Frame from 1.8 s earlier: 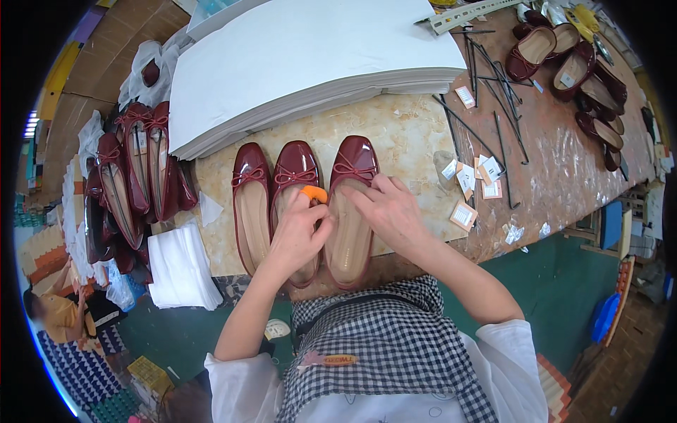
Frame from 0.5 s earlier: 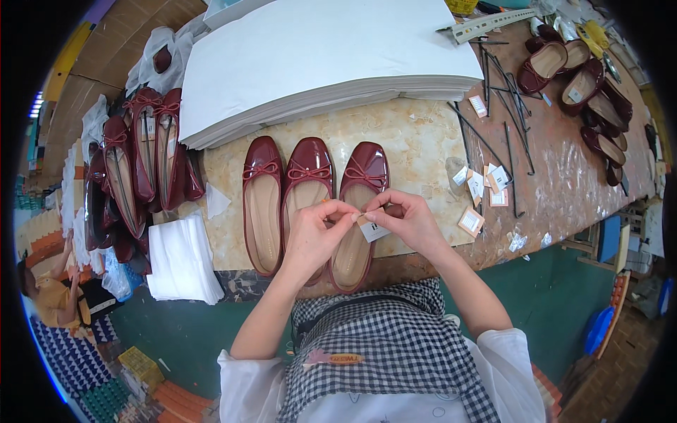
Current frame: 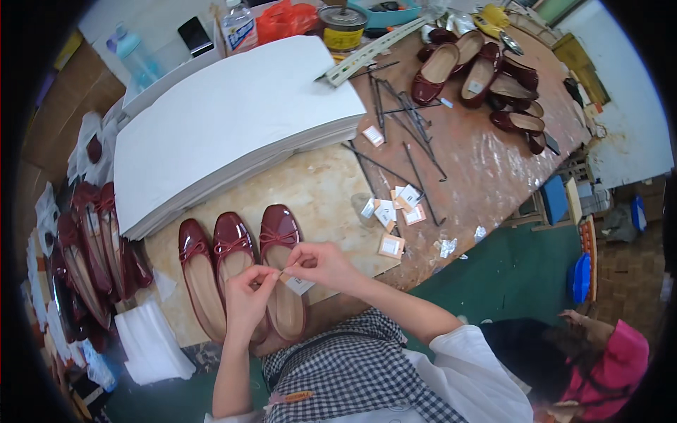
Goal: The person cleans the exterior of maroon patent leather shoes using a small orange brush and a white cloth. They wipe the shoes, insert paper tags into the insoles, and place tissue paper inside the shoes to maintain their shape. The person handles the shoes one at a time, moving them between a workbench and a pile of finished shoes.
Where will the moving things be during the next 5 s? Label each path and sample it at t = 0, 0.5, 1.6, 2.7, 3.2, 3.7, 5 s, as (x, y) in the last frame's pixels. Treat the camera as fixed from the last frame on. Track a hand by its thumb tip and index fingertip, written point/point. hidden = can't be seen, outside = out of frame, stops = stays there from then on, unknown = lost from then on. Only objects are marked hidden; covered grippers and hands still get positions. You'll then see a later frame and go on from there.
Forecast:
maroon patent ballet flat: (236, 262) (236, 262) (236, 262) (236, 262) (236, 262) (236, 262) (273, 243)
maroon patent ballet flat: (282, 275) (282, 275) (301, 233) (289, 220) (295, 227) (286, 235) (286, 235)
white and orange paper tag: (298, 282) (297, 284) (306, 242) stops
white tissue paper wad: hidden hidden hidden (317, 245) (289, 221) (289, 210) (289, 210)
left hand: (274, 274)/(275, 273) (272, 275)/(273, 274) (228, 300)/(216, 284) (295, 226)/(296, 208) (363, 286)/(332, 258) (204, 136)/(188, 111) (327, 294)/(315, 295)
right hand: (288, 272)/(290, 268) (284, 273)/(287, 267) (314, 228)/(316, 202) (332, 267)/(332, 221) (297, 236)/(283, 208) (338, 229)/(335, 198) (264, 224)/(254, 194)

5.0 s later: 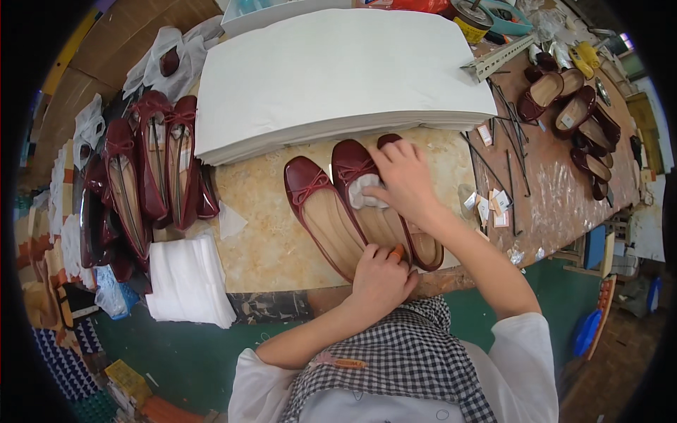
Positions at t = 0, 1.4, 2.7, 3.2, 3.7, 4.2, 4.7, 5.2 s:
maroon patent ballet flat: (323, 217) (322, 211) (318, 188) (319, 201) (259, 232) stops
maroon patent ballet flat: (370, 206) (370, 197) (370, 197) (370, 197) (370, 197) (338, 194) (343, 206) (304, 229)
white tissue paper wad: (365, 191) (368, 184) (368, 184) (368, 184) (368, 184) (333, 167) (344, 173) hidden
white tissue paper wad: hidden (321, 211) (312, 163) (316, 171) hidden hidden hidden hidden
black shoe support stick: hidden hidden (356, 205) (337, 193) (254, 241) stops
black shoe support stick: hidden hidden (485, 231) (485, 231) (472, 228) (402, 231) (372, 204) (316, 232)
left hand: (412, 271)/(398, 269) (377, 272)/(366, 269) (300, 222)/(302, 194) (297, 253)/(305, 212) (318, 229)/(291, 202) (326, 223)/(331, 205) (324, 235)/(332, 206) (392, 227)/(364, 190)
right hand: (369, 185)/(370, 152) (335, 218)/(322, 206) (402, 238)/(396, 209) (350, 231)/(348, 207) (494, 216)/(491, 208) (418, 259)/(413, 227) (382, 237)/(383, 209) (473, 171)/(478, 176)

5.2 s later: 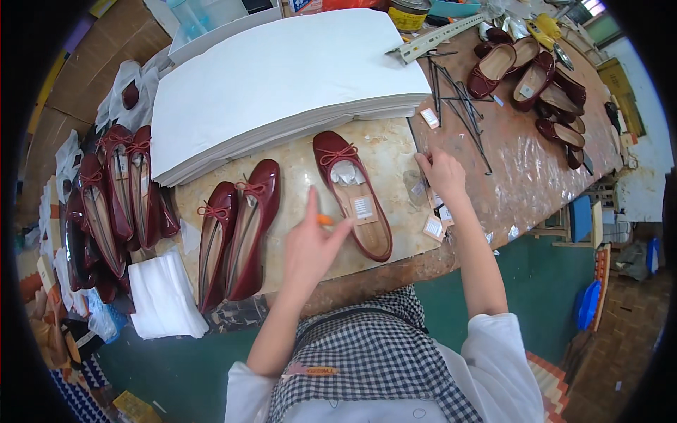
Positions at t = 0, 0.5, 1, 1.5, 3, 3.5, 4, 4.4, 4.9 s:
maroon patent ballet flat: (352, 196) (319, 205) (273, 202) (297, 217) hidden hidden hidden hidden hidden
white and orange paper tag: (363, 208) (324, 225) (282, 225) hidden hidden hidden hidden hidden hidden
white tissue paper wad: (346, 173) (318, 173) (268, 180) hidden hidden hidden hidden hidden hidden
black shoe support stick: hidden (411, 154) (299, 208) (298, 216) hidden hidden hidden hidden hidden
maroon patent ballet flat: (533, 81) (533, 81) (533, 81) (533, 81) (533, 81) (533, 81) (514, 124) (510, 133) (262, 221)
maroon patent ballet flat: (561, 133) (561, 133) (561, 133) hidden (571, 140) (510, 138) (510, 138) (501, 171) (305, 218)
maroon patent ballet flat: hidden hidden hidden hidden (582, 163) (575, 134) (539, 153) (533, 178) (361, 205)
white and orange paper tag: hidden hidden hidden hidden hidden hidden (541, 146) (533, 172) (343, 194)
left hand: (334, 225)/(303, 192) (295, 223)/(332, 207) (252, 234)/(266, 197) (297, 249)/(295, 217) (194, 31)/(197, 22) (503, 107)/(512, 84) (490, 150)/(486, 139) (498, 161)/(495, 152) (299, 242)/(286, 226)
right hand: (423, 157)/(430, 161) (409, 174)/(411, 165) (329, 245)/(314, 218) (313, 243)/(310, 217) (555, 148)/(556, 143) (567, 137)/(569, 130) (532, 168)/(536, 172) (517, 199)/(524, 192) (377, 253)/(368, 224)

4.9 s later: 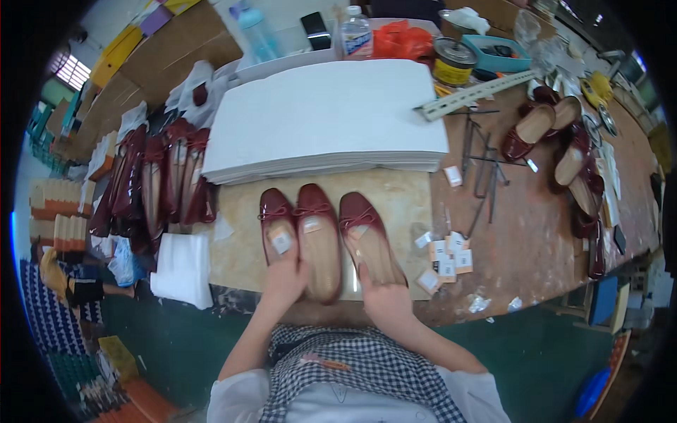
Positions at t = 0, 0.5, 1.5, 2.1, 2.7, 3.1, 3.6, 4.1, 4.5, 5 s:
maroon patent ballet flat: (279, 233) (283, 246) stops
maroon patent ballet flat: (318, 241) (324, 240) (324, 240) (324, 240) (324, 240) (324, 240) (324, 240) (307, 219) (310, 235) (268, 219)
maroon patent ballet flat: (370, 243) (358, 243) (371, 252) (367, 257) (360, 251) (344, 251) stops
white tissue paper wad: hidden (296, 116) (359, 257) (408, 260) (365, 246) (354, 239) stops
white tissue paper wad: hidden hidden hidden hidden hidden (289, 120) (307, 250) (318, 241) (315, 222) (308, 216)
white and orange paper tag: (359, 229) (352, 226) hidden (379, 266) (374, 262) (370, 259) (370, 259) (370, 259) (370, 259) (365, 261)
left hand: (308, 259)/(303, 244) (324, 127)/(320, 116) (394, 308)/(383, 278) (396, 321)/(382, 277) (387, 326)/(376, 288) (317, 126)/(310, 102) (329, 253)/(328, 233) (361, 284)/(343, 243) (367, 300)/(347, 264) (313, 125)/(303, 109)
right hand: (374, 289)/(372, 261) (378, 281)/(392, 245) (379, 251)/(377, 232) (414, 260)/(415, 244) (370, 236)/(378, 209) (396, 263)/(405, 234) (346, 275)/(352, 232) (341, 229)/(337, 220) (330, 216)/(327, 191) (364, 251)/(364, 223)

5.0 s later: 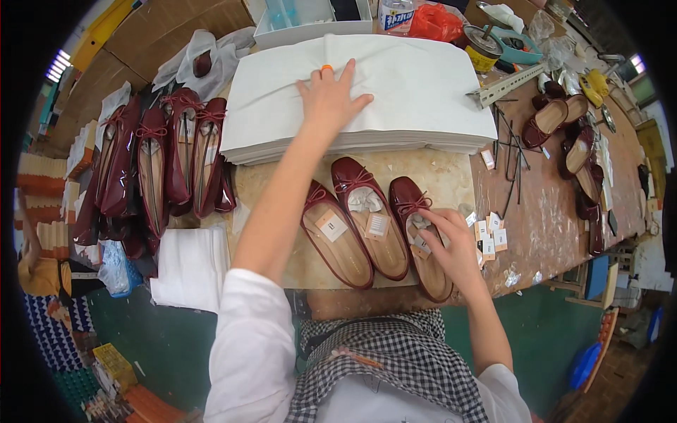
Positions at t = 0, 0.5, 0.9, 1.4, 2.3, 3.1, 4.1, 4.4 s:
maroon patent ballet flat: (334, 235) (334, 235) (322, 218) (325, 221) (325, 198) (326, 219) (272, 224) (272, 224)
maroon patent ballet flat: (370, 218) (370, 218) (370, 218) (370, 218) (370, 218) (370, 218) (337, 203) (332, 205)
white tissue paper wad: (364, 200) (364, 200) (364, 200) (364, 200) (364, 200) (364, 200) (341, 180) (332, 185)
white tissue paper wad: (333, 85) (372, 235) (337, 223) (320, 209) (325, 169) (326, 188) hidden hidden
black shoe support stick: hidden hidden hidden hidden (415, 202) (329, 213) (265, 233) (265, 233)
left hand: (365, 94)/(352, 76) (361, 236)/(354, 208) (384, 265)/(357, 235) (389, 281)/(357, 245) (300, 220)/(338, 211) (305, 239)/(331, 233) (313, 227)/(333, 213) (304, 231)/(326, 211)
right hand: (425, 235)/(427, 206) (399, 241)/(400, 203) (352, 220)/(341, 206) (319, 200)/(315, 173) (433, 235)/(437, 207) (375, 246)/(373, 228) (396, 271)/(392, 236) (381, 268)/(376, 238)

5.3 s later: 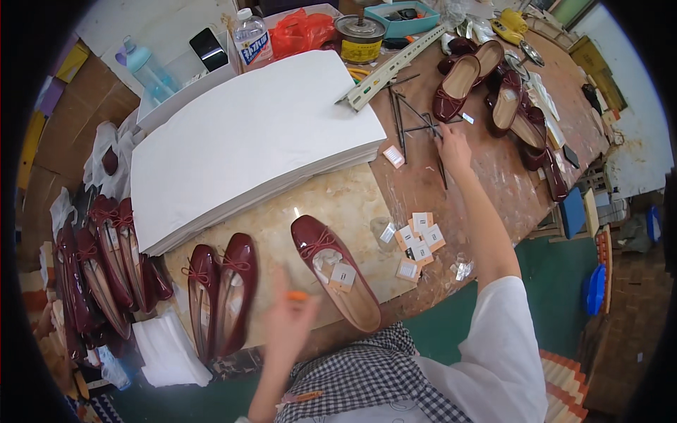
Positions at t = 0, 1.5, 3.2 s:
maroon patent ballet flat: (335, 273) (244, 288) hidden
white tissue paper wad: (327, 261) (235, 268) hidden
black shoe support stick: (437, 146) (260, 291) hidden
white and orange paper tag: (342, 277) (249, 293) hidden
left hand: (304, 303)/(277, 272) (240, 315)/(249, 279) (153, 162)/(154, 127)
right hand: (438, 136)/(442, 123) (291, 319)/(277, 298) (480, 144)/(489, 147)

